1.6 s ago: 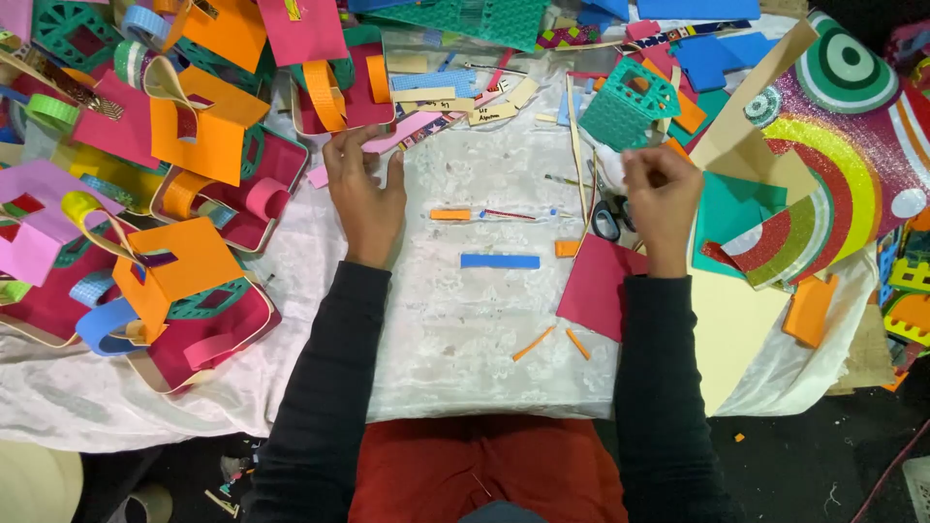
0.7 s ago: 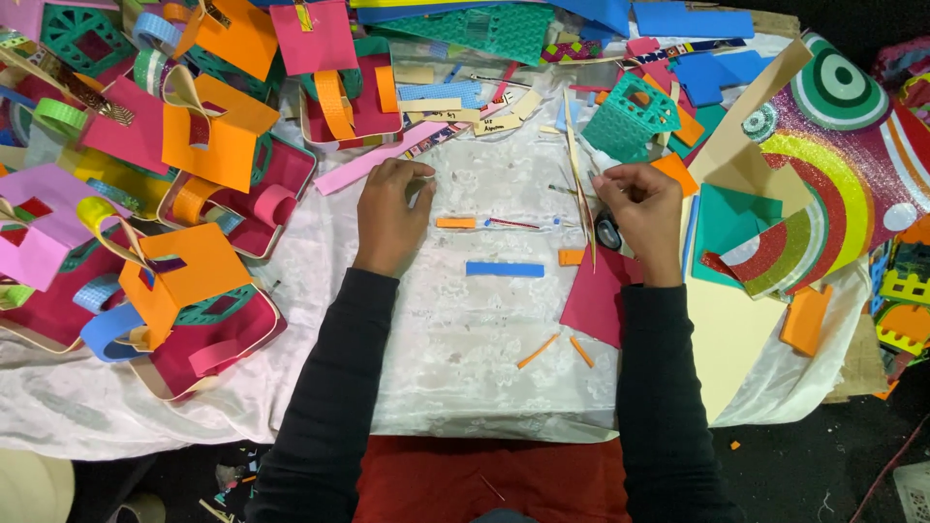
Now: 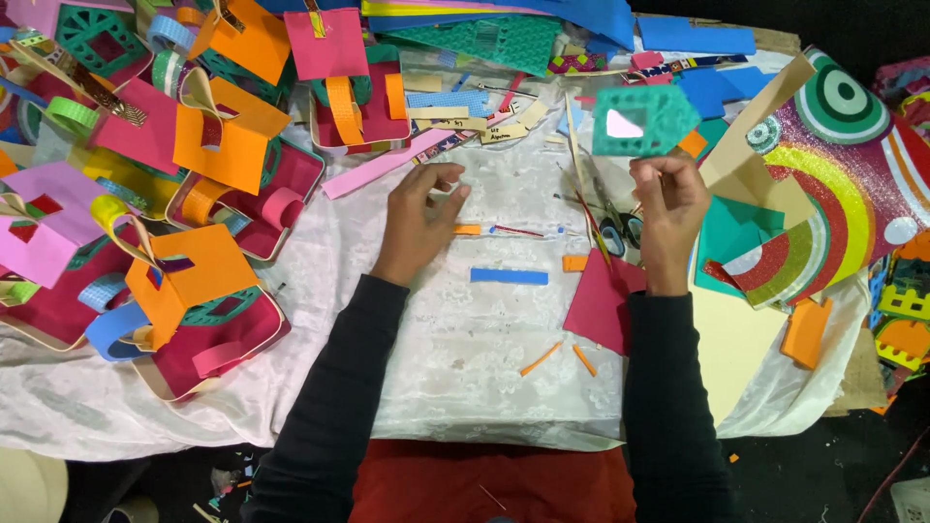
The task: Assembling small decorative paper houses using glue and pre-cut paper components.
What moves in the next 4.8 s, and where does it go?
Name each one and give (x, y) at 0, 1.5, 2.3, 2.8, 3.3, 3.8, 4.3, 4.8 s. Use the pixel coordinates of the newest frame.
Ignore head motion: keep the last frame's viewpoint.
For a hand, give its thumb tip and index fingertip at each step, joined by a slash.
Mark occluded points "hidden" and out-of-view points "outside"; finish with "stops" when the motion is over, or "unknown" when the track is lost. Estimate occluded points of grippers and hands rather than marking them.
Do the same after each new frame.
green foam house with cut-out windows: (644, 119) (523, 206) (463, 154) (454, 149) (445, 139) (485, 161) (521, 193) (532, 196)
crimson rectangular sheet: (600, 302) (600, 302) (600, 302) (615, 312) (565, 237) (529, 240) stops
left hand: (467, 190)/(463, 172) (514, 249)/(503, 182) (450, 165)/(455, 149) (438, 155)/(444, 145) (416, 145)/(444, 149) (477, 193)/(469, 154) (509, 238)/(495, 172) (515, 237)/(503, 169)
right hand: (643, 163)/(637, 166) (531, 261)/(545, 181) (666, 181)/(681, 168) (628, 320)/(645, 283) (591, 217)/(601, 194) (572, 172)/(561, 167) (542, 226)/(548, 154) (559, 212)/(541, 160)

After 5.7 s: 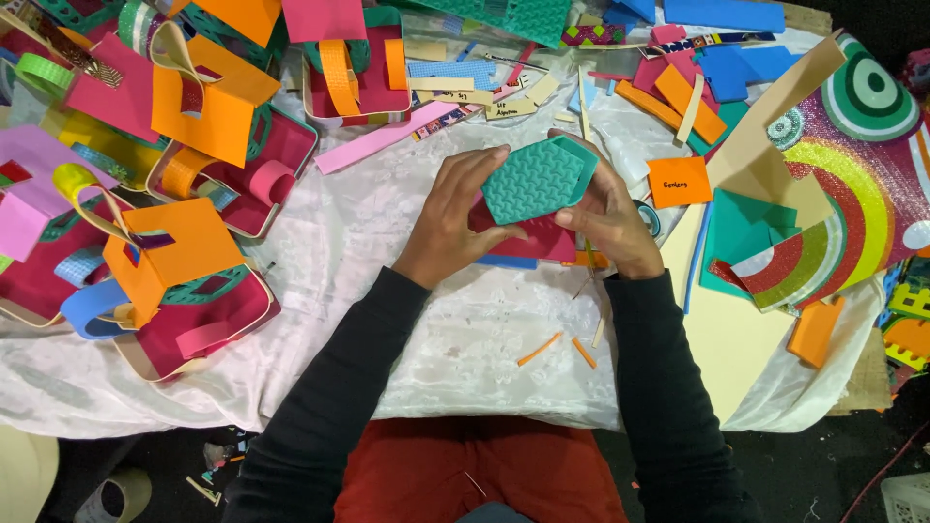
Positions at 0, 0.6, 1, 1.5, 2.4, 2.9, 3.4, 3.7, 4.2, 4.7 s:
green foam house with cut-out windows: (539, 180) (556, 194) (550, 190) (560, 186) (529, 196) (485, 146) (485, 133) (472, 131) (486, 164) (455, 136)
white glue bottle: (622, 157) (622, 157) (622, 157) (622, 157) (622, 157) (624, 162) (671, 138) (680, 139) (569, 175) (570, 175)
long thin cream strip: (586, 116) (586, 116) (586, 116) (586, 116) (586, 116) (586, 116) (674, 151) (708, 188) (563, 107) (465, 218)
left hand: (533, 234)/(505, 151) (545, 245)/(510, 164) (516, 205)/(508, 199) (532, 223)/(510, 152) (522, 230)/(509, 146) (455, 154)/(475, 143) (447, 154)/(480, 157) (430, 157)/(479, 139) (431, 184)/(493, 145) (401, 165)/(461, 135)
right hand: (554, 211)/(561, 130) (580, 221)/(585, 149) (573, 236)/(578, 127) (597, 200)/(588, 131) (534, 233)/(540, 155) (614, 170)/(624, 142) (658, 134)/(681, 121) (663, 133)/(671, 129) (548, 167)/(580, 179) (549, 171)/(576, 173)

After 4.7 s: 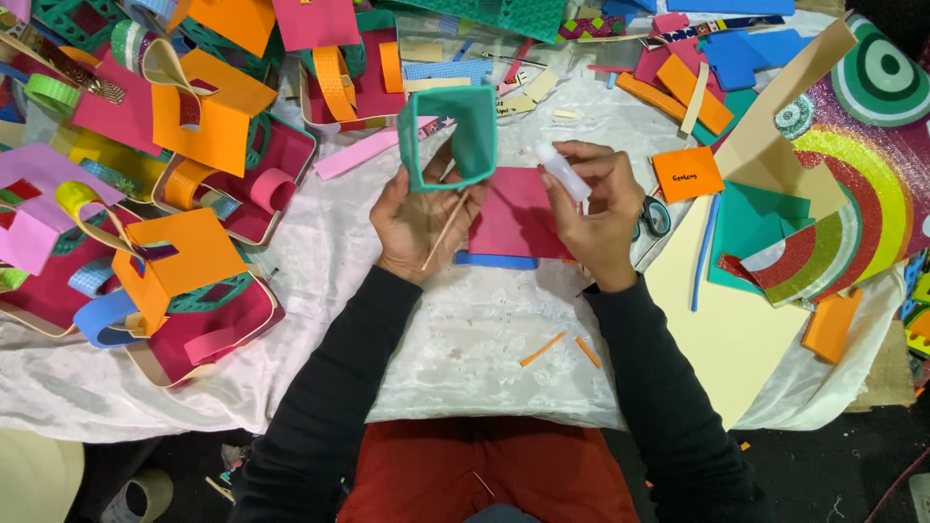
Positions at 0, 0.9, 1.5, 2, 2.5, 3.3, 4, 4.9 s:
green foam house with cut-out windows: (449, 138) (480, 160) (514, 193) (478, 200) (477, 163) (525, 202) (516, 178) (497, 157)
white glue bottle: (564, 173) (681, 134) (596, 166) (638, 149) (672, 132) (659, 161) (635, 152) (603, 168)
long thin cream strip: (449, 222) (458, 276) stops
left hand: (395, 169)/(456, 136) (473, 210)/(436, 116) (498, 215)/(463, 133) (479, 232)/(465, 173) (477, 197)/(457, 125) (520, 231)/(500, 165) (517, 216)/(491, 147) (502, 190)/(471, 137)
right hand: (544, 170)/(571, 171) (684, 127)/(682, 122) (623, 140)/(596, 144) (665, 128)/(639, 137) (702, 123)/(674, 116) (672, 170)/(673, 143) (641, 141)/(633, 138) (600, 160)/(602, 133)

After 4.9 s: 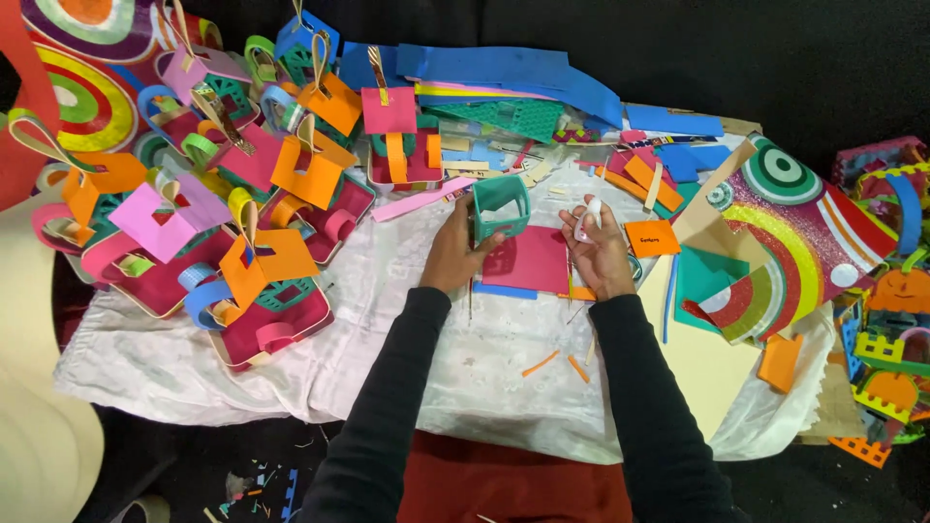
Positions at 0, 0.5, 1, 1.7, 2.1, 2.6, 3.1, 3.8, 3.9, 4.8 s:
green foam house with cut-out windows: (500, 208) (512, 221) (511, 224) (521, 236) (508, 238) (517, 224) (510, 209) (512, 214) (516, 217) (518, 219)
white glue bottle: (589, 219) (565, 209) (561, 212) (568, 213) (567, 215) (572, 201) (628, 193) (623, 182) (624, 187) (597, 209)
left hand: (505, 232)/(480, 194) (515, 251)/(486, 201) (520, 258)/(492, 200) (506, 257)/(508, 207) (500, 254)/(495, 199) (514, 258)/(486, 193) (500, 243)/(479, 193) (498, 245)/(486, 193) (502, 246)/(492, 193) (501, 247)/(493, 196)
right hand: (586, 214)/(587, 194) (537, 230)/(549, 204) (532, 220)/(540, 210) (542, 217)/(554, 214) (542, 218)/(552, 217) (563, 198)/(557, 197) (615, 195)/(625, 182) (619, 172)/(603, 169) (623, 172)/(605, 175) (582, 194)/(579, 201)

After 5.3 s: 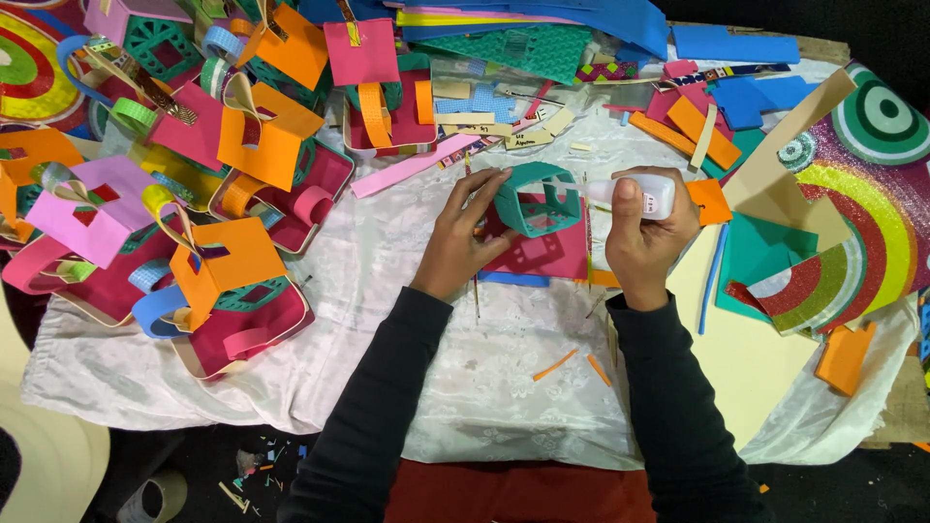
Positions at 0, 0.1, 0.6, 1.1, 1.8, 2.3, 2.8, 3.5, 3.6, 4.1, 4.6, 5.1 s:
green foam house with cut-out windows: (538, 199) (538, 199) (538, 200) (536, 199) (536, 198) (535, 198) (533, 195) (528, 191) (528, 190) (523, 182) stops
white glue bottle: (642, 196) (646, 196) (647, 195) (653, 193) (658, 192) (664, 190) (661, 190) (660, 194) (658, 193) (661, 194) (660, 197) (655, 203)
left hand: (516, 231)/(509, 170) (516, 231)/(509, 171) (515, 231)/(510, 171) (515, 231)/(507, 169) (516, 232)/(506, 169) (516, 234)/(506, 169) (517, 232)/(501, 167) (516, 229)/(497, 164) (516, 228)/(497, 163) (513, 224)/(486, 162) stops
right hand: (631, 178)/(623, 183) (634, 178)/(625, 181) (637, 177)/(628, 182) (642, 173)/(630, 178) (647, 171)/(638, 179) (655, 167)/(646, 175) (653, 169)/(646, 178) (651, 170)/(643, 183) (649, 169)/(640, 182) (652, 170)/(643, 185) (649, 172)/(642, 192) (642, 175)/(635, 194)

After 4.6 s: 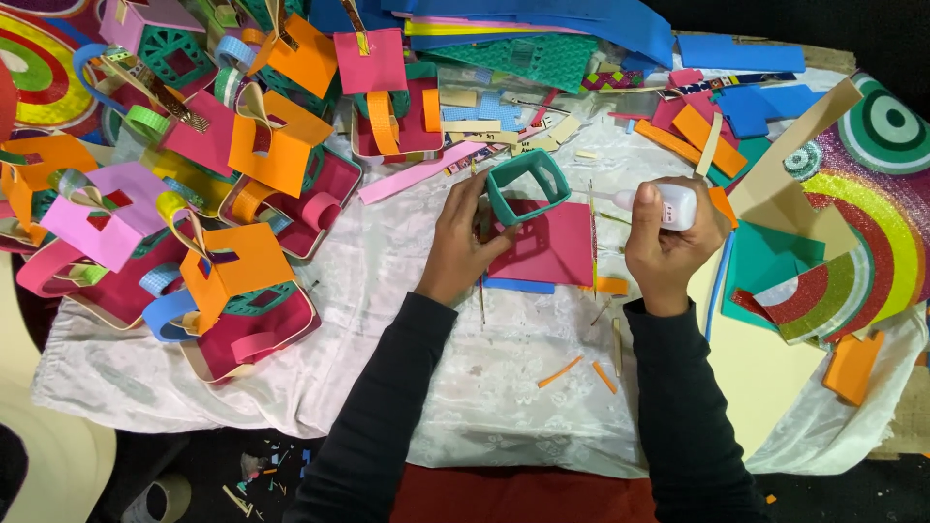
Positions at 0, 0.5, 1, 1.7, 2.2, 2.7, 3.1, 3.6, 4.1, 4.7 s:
green foam house with cut-out windows: (527, 186) (527, 186) (529, 186) (531, 189) (534, 192) (541, 205) (544, 208) (546, 212) stops
white glue bottle: (666, 205) (660, 211) (653, 215) (633, 222) (618, 227) stops
left hand: (516, 228)/(488, 169) (516, 228)/(488, 170) (517, 228)/(489, 168) (521, 231)/(493, 168) (521, 230)/(497, 168) (521, 239)/(507, 176) (524, 244)/(512, 180) (524, 244)/(515, 183) stops
right hand: (655, 180)/(648, 200) (647, 184)/(641, 201) (637, 188)/(631, 204) (617, 197)/(611, 218) (604, 206)/(598, 221) (608, 210)/(601, 220) (609, 215)/(603, 216) stops

